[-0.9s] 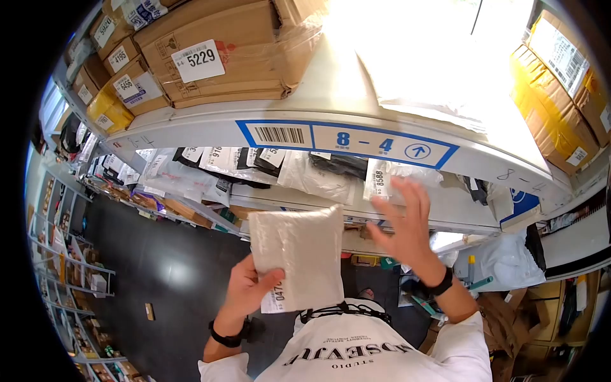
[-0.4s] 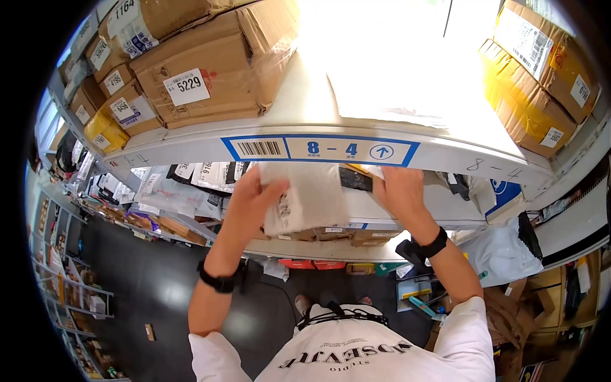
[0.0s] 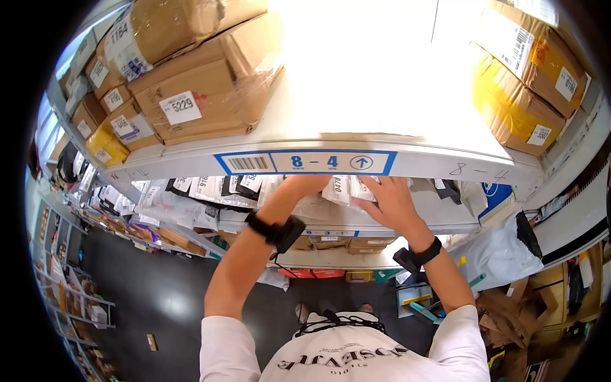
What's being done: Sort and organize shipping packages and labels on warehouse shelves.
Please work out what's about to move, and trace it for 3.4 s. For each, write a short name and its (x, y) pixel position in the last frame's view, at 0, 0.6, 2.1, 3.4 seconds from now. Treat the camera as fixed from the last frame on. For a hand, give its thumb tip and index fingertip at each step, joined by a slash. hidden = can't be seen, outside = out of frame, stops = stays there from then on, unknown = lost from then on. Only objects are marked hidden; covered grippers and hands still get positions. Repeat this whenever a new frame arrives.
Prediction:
flat white mailer with shipping label: (363, 113) (376, 100) (299, 277) hidden
left hand: (327, 170)/(327, 163) (361, 129)/(358, 108) (257, 278)/(225, 252) (290, 159)/(290, 155)
right hand: (364, 198)/(364, 177) (381, 236)/(378, 229) (315, 288)/(309, 281) (328, 159)/(331, 153)

